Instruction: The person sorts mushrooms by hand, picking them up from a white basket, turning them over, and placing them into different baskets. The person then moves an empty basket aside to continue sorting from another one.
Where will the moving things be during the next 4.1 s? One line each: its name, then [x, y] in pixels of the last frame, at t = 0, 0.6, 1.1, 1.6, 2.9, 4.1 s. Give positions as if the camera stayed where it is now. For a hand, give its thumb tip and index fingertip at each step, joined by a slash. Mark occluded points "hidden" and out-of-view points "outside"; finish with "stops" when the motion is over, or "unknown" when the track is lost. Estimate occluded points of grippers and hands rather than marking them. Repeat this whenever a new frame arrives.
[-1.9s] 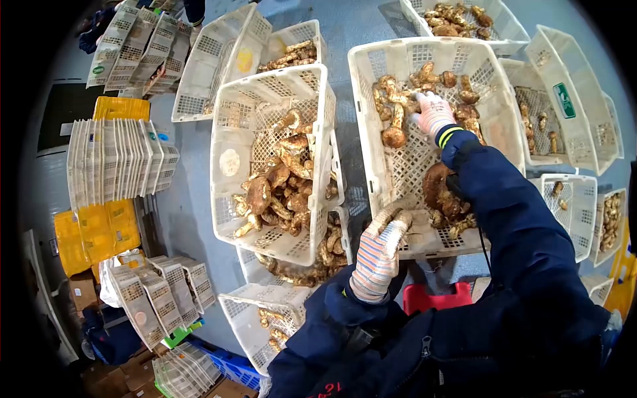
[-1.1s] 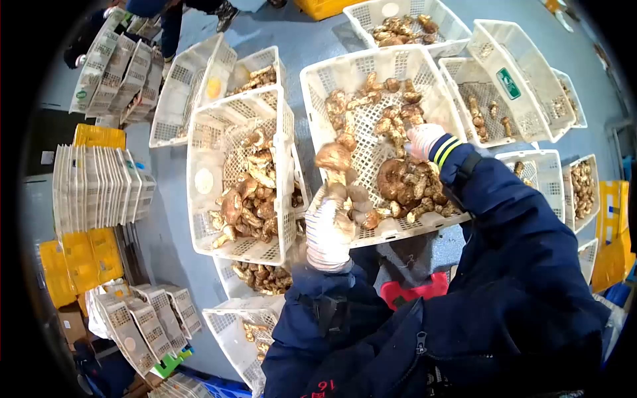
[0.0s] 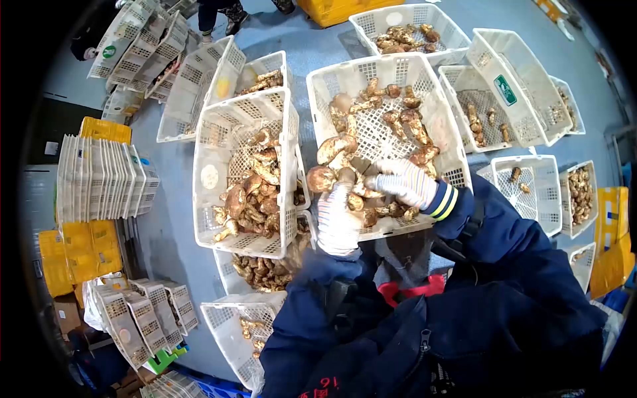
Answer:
brown-capped mushroom with thick pale stem: [323, 181] [226, 288] hidden hidden hidden hidden
mottled tan mushroom: [339, 153] [230, 274] [241, 262] hidden hidden hidden
round-capped brown mushroom: [350, 127] [350, 127] [335, 135] [360, 166] hidden hidden
speckled round-capped mushroom: [340, 105] [340, 105] [340, 105] [340, 105] [333, 105] [314, 170]
left hand: [357, 198]/[356, 169] [228, 277]/[231, 271] [232, 274]/[237, 271] [358, 201]/[339, 174] [233, 255]/[239, 248] [328, 186]/[326, 176]
right hand: [369, 181]/[367, 186] [353, 150]/[345, 127] [353, 148]/[346, 131] [366, 133]/[345, 143] [339, 124]/[335, 111] [389, 126]/[377, 126]

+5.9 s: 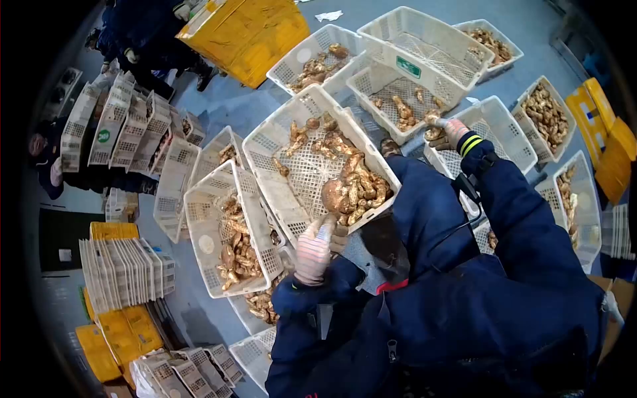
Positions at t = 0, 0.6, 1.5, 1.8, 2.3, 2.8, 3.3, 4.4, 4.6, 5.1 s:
dark-capped mushroom with pale stem: [313, 123] [313, 123] [300, 178] [288, 198] [271, 228] [265, 228] [260, 231] [241, 327] [248, 321] [246, 294]
tan-capped mushroom: [296, 132] [296, 132] [296, 132] [296, 132] [267, 150] [257, 206] [249, 209] [239, 316] [246, 311] [227, 276]
pale-stemmed mushroom: [296, 145] [296, 145] [296, 145] [296, 145] [296, 145] [296, 145] [279, 168] hidden hidden hidden
long mushroom with speckled cap: hidden hidden hidden hidden hidden hidden hidden [278, 178] [278, 179] [243, 265]
left hand: [331, 221]/[339, 216] [294, 197]/[302, 194] [275, 188]/[284, 182] [271, 200]/[278, 195] [258, 209]/[266, 206] [254, 209]/[261, 203] [254, 212]/[251, 204] [243, 314]/[245, 312] [253, 307]/[253, 304] [239, 285]/[225, 278]
right hand: [430, 120]/[429, 127] [308, 121]/[315, 107] [283, 163]/[261, 155] [288, 137]/[278, 128] [265, 153]/[261, 144] [279, 155]/[276, 145] [285, 157]/[262, 152] [293, 188]/[279, 171] [292, 185]/[277, 173] [246, 274]/[243, 268]

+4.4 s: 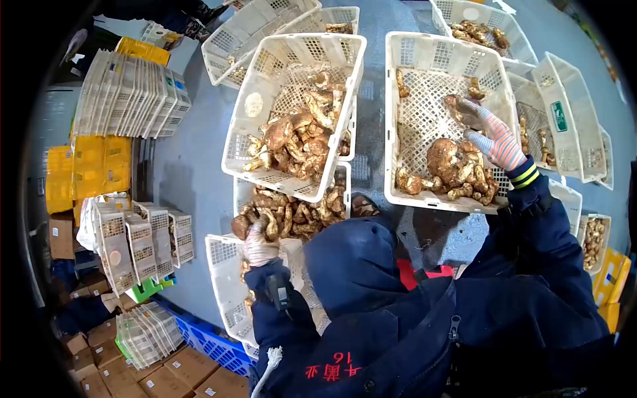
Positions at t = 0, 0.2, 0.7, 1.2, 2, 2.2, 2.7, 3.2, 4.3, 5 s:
dark-capped mushroom with pale stem: [242, 227] [253, 222] [293, 209] [268, 228] hidden hidden hidden hidden hidden hidden
tan-capped mushroom: [250, 214] [262, 211] [308, 175] hidden hidden hidden hidden hidden hidden hidden
long mushroom with speckled cap: [457, 109] [454, 109] [346, 174] [390, 169] [513, 249] [507, 264] [521, 267] [442, 266] [293, 367] [256, 360]
left hand: [260, 216]/[262, 213] [276, 213]/[277, 209] [324, 199]/[317, 179] [273, 221]/[283, 214] [502, 286]/[504, 261] [499, 287]/[499, 278] [505, 298]/[502, 283] [443, 302]/[440, 284] [296, 368]/[301, 368] [264, 359]/[265, 362]
right hand: [469, 135]/[463, 104] [466, 131]/[457, 103] [347, 190]/[337, 176] [390, 181]/[385, 176] [519, 271]/[508, 262] [513, 279]/[501, 263] [525, 289]/[506, 274] [471, 302]/[455, 283] [367, 271]/[359, 255] [383, 252]/[375, 238]

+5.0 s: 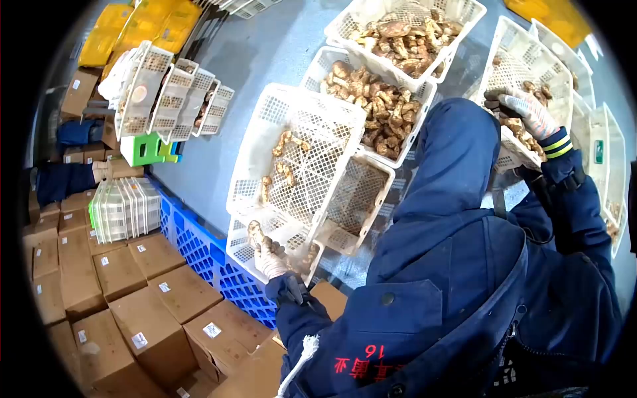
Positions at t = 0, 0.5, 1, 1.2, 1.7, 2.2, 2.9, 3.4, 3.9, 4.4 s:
long mushroom with speckled cap: [257, 235] [263, 214] hidden hidden hidden hidden hidden hidden hidden hidden
slender small-capped mushroom: [498, 55] [498, 55] [498, 55] [498, 55] [501, 58] [529, 61] [500, 47] [524, 50] [522, 59] [510, 39]
long thick-stemmed mushroom: hidden hidden hidden [527, 106] [527, 106] [523, 103] [518, 99] [527, 97] [524, 91] [484, 62]
left hand: [267, 237]/[266, 241] [269, 209]/[263, 206] [482, 34]/[474, 28] [526, 65]/[524, 67] [507, 67]/[505, 63] [527, 66]/[525, 71] [499, 52]/[499, 58] [527, 61]/[519, 61] [534, 68]/[527, 73] [522, 62]/[519, 61]
right hand: [505, 97]/[489, 97] [527, 103]/[515, 102] [540, 85]/[539, 81] [513, 71]/[517, 60] [502, 58]/[500, 55] [545, 57]/[534, 60] [529, 83]/[531, 81] [566, 80]/[551, 64] [572, 79]/[557, 62] [580, 86]/[571, 78]

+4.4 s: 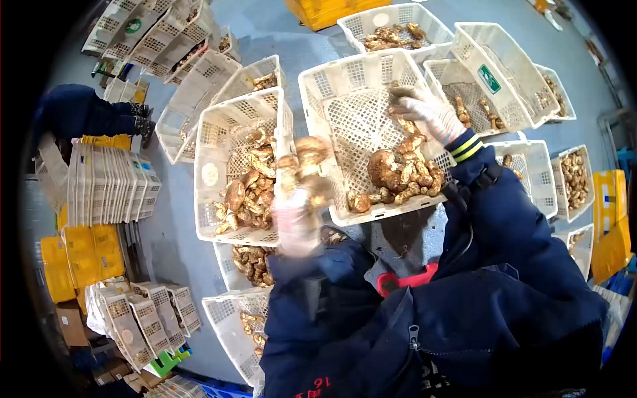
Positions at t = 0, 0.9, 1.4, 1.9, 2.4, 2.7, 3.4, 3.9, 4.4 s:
slender small-capped mushroom: [288, 171] [304, 165] [307, 164] [343, 163] [357, 162] [360, 160] [356, 159] [324, 162] [327, 160]
large dark-capped mushroom with curved stem: [406, 119] [399, 112] [398, 116] [384, 130] [382, 128] [380, 130] [367, 127] [372, 126] [364, 136]
left hand: [316, 184]/[316, 177] [332, 172]/[329, 161] [325, 165]/[331, 163] [354, 167]/[363, 163] [380, 165]/[376, 163] [380, 166]/[381, 165] [376, 163]/[374, 168] [344, 161]/[323, 150] [349, 160]/[347, 156]
right hand: [405, 100]/[392, 91] [389, 123]/[391, 110] [393, 120]/[404, 115] [395, 131]/[380, 125] [385, 143]/[388, 147] [384, 142]/[389, 144] [385, 152]/[376, 148] [395, 140]/[377, 136] [383, 159]/[378, 157]

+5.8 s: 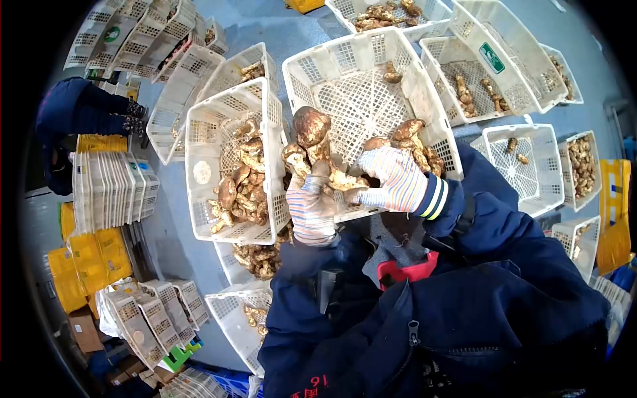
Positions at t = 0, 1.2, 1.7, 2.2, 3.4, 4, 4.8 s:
slender small-capped mushroom: [296, 160] [335, 158] [297, 285] [289, 312] hidden hidden hidden
large dark-capped mushroom with curved stem: [317, 145] [358, 140] [310, 265] [286, 292] hidden hidden hidden
small stubby brown mushroom: [392, 74] [392, 74] [392, 74] [392, 74] [392, 74] [392, 74] [358, 18]
left hand: [322, 168]/[327, 158] [362, 179]/[359, 154] [332, 307]/[330, 280] [314, 307]/[307, 290] [272, 285]/[268, 284] [366, 57]/[361, 51] [352, 69]/[339, 61]
right hand: [354, 198]/[362, 172] [369, 160]/[372, 159] [329, 287]/[311, 266] [303, 259]/[280, 237] [417, 103]/[408, 109] [399, 31]/[398, 20] [375, 31]/[368, 34]

